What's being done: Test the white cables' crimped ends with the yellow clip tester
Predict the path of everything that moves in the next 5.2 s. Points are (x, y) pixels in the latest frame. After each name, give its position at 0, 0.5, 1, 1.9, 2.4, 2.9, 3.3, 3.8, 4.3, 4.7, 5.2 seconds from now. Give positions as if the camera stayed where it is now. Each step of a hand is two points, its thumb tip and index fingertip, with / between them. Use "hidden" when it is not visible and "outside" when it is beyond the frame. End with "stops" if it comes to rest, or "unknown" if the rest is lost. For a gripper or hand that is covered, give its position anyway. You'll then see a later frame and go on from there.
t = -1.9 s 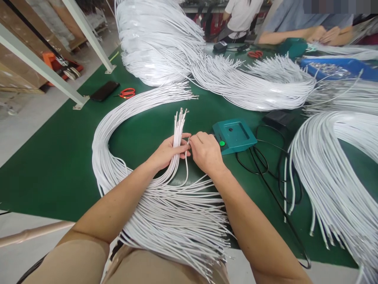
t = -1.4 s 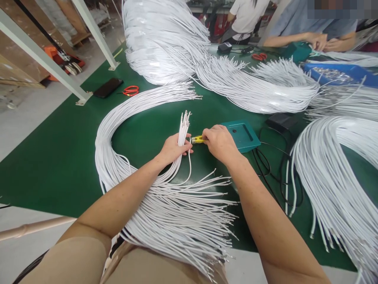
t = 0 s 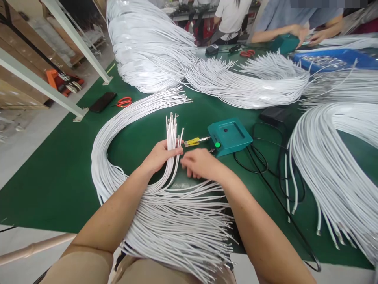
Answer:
bunch of white cables: (171, 142) (172, 142) (171, 142) (170, 141) (173, 143) (176, 143) (174, 143) (171, 142) (178, 147) (171, 143) (170, 142)
white cable: hidden hidden hidden hidden hidden hidden hidden (183, 154) (179, 170) stops
left hand: (183, 150)/(182, 143) (186, 151)/(179, 148) (187, 152)/(179, 147) (184, 150)/(183, 136) (185, 149)/(182, 140) (186, 151)/(184, 142) (185, 151)/(183, 142) (183, 148)/(181, 142) (188, 157)/(187, 150) (185, 150)/(176, 146) (184, 150)/(177, 146)
right hand: (183, 161)/(185, 171) (182, 142)/(183, 146) (187, 134)/(184, 143) (184, 143)/(184, 145) (196, 140)/(193, 139) (202, 140)/(198, 143) (210, 131)/(214, 119) (176, 173)/(181, 178) (188, 136)/(190, 139) (178, 144)/(182, 144) (185, 142)/(189, 149)

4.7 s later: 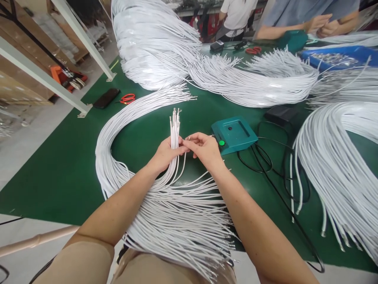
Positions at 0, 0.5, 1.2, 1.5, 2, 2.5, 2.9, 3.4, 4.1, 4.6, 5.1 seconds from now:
left hand: (189, 148)/(180, 144) (188, 147)/(181, 143) (189, 147)/(183, 142) (189, 147)/(188, 133) (188, 146)/(188, 136) (187, 147)/(187, 137) (188, 147)/(188, 138) (188, 145)/(186, 137) (187, 147)/(186, 140) (186, 144)/(184, 134) (184, 142)/(182, 136)
right hand: (182, 141)/(186, 141) (190, 139)/(193, 146) (190, 135)/(189, 143) (190, 136)/(191, 145) (191, 141)/(189, 147) (190, 141)/(190, 145) (191, 141)/(189, 146) (205, 138)/(201, 141) (215, 130)/(217, 118) (181, 170)/(179, 171) (182, 173)/(184, 177)

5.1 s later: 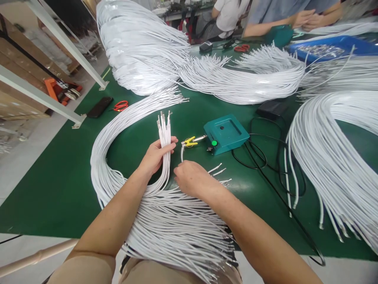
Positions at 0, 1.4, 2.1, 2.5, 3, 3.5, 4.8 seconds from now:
bunch of white cables: (165, 141) (170, 145) (171, 146) (168, 144) (172, 144) (170, 145) (174, 145)
white cable: (182, 155) (180, 171) (183, 172) (181, 170) (180, 171) (180, 173) (184, 172)
left hand: (176, 145)/(175, 139) (183, 153)/(176, 148) (186, 154)/(177, 151) (182, 151)/(175, 148) (180, 151)/(181, 138) (179, 153)/(181, 142) (184, 152)/(181, 144)
right hand: (177, 176)/(180, 179) (182, 139)/(181, 143) (179, 137)/(181, 149) (183, 137)/(181, 145) (184, 143)/(182, 148) (182, 146)/(181, 150) (197, 140)/(194, 143)

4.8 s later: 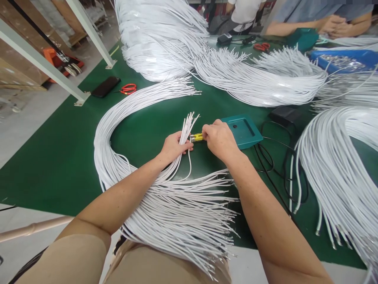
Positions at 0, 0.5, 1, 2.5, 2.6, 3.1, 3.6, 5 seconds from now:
white cable: hidden hidden (211, 152) (194, 168) (194, 167) (192, 165) stops
right hand: (209, 135)/(204, 138) (221, 127)/(225, 116) (186, 167)/(187, 171) (196, 131)/(197, 143) (198, 130)/(196, 142) (197, 134)/(194, 138) (198, 136)/(196, 136) (210, 133)/(209, 123)

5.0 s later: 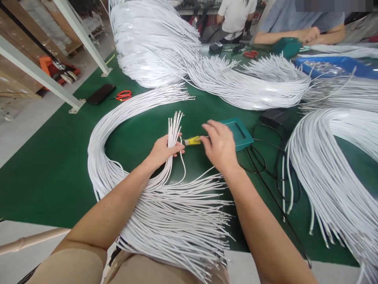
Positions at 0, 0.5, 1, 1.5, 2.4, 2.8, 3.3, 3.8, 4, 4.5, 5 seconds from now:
bunch of white cables: (172, 140) (176, 140) (178, 145) (175, 141) (176, 141) (173, 141) (175, 140) (176, 141) (174, 140) (172, 139) (179, 145)
white cable: hidden (192, 150) (183, 167) (182, 167) (182, 168) (180, 168) (180, 167) (180, 167) (179, 167) hidden hidden
white cable: hidden hidden hidden hidden hidden hidden hidden hidden hidden (186, 149) (186, 164)
left hand: (184, 146)/(181, 136) (185, 145)/(185, 142) (191, 154)/(186, 150) (189, 149)/(181, 145) (188, 149)/(188, 136) (185, 148)/(186, 139) (186, 147)/(183, 139) (187, 148)/(184, 140) (186, 149)/(182, 140) (183, 144)/(182, 140) (192, 157)/(186, 150)
right hand: (202, 136)/(201, 127) (181, 169)/(190, 181) (192, 138)/(193, 142) (189, 140)/(191, 145) (189, 140)/(188, 143) (189, 142)/(189, 147) (201, 139)/(199, 140) (205, 132)/(203, 124) (211, 130)/(213, 117) (177, 171)/(176, 177) (195, 137)/(197, 141)

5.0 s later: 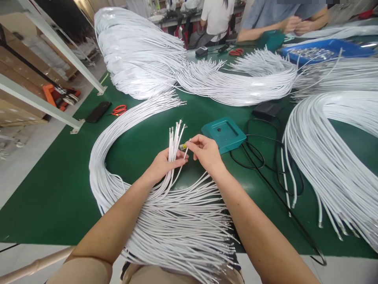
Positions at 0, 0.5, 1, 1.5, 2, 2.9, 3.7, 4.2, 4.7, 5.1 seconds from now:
bunch of white cables: (172, 151) (166, 148) (170, 150) (169, 149) (169, 149) (168, 147) (172, 152) (167, 147) stops
white cable: hidden hidden hidden hidden hidden hidden (177, 194) (186, 172) (182, 175) (182, 174)
left hand: (186, 161)/(181, 156) (182, 155)/(172, 152) (184, 157)/(175, 155) (181, 154)/(182, 144) (180, 152)/(178, 144) (180, 152)/(177, 143) (180, 156)/(177, 150) (181, 153)/(172, 152) stops
right hand: (186, 142)/(189, 145) (180, 146)/(180, 151) (182, 141)/(182, 152) (183, 148)/(181, 152) (194, 142)/(193, 143) (202, 132)/(203, 121) (181, 192)/(184, 197) (176, 145)/(178, 148) (179, 136)/(181, 149) (178, 141)/(178, 150)

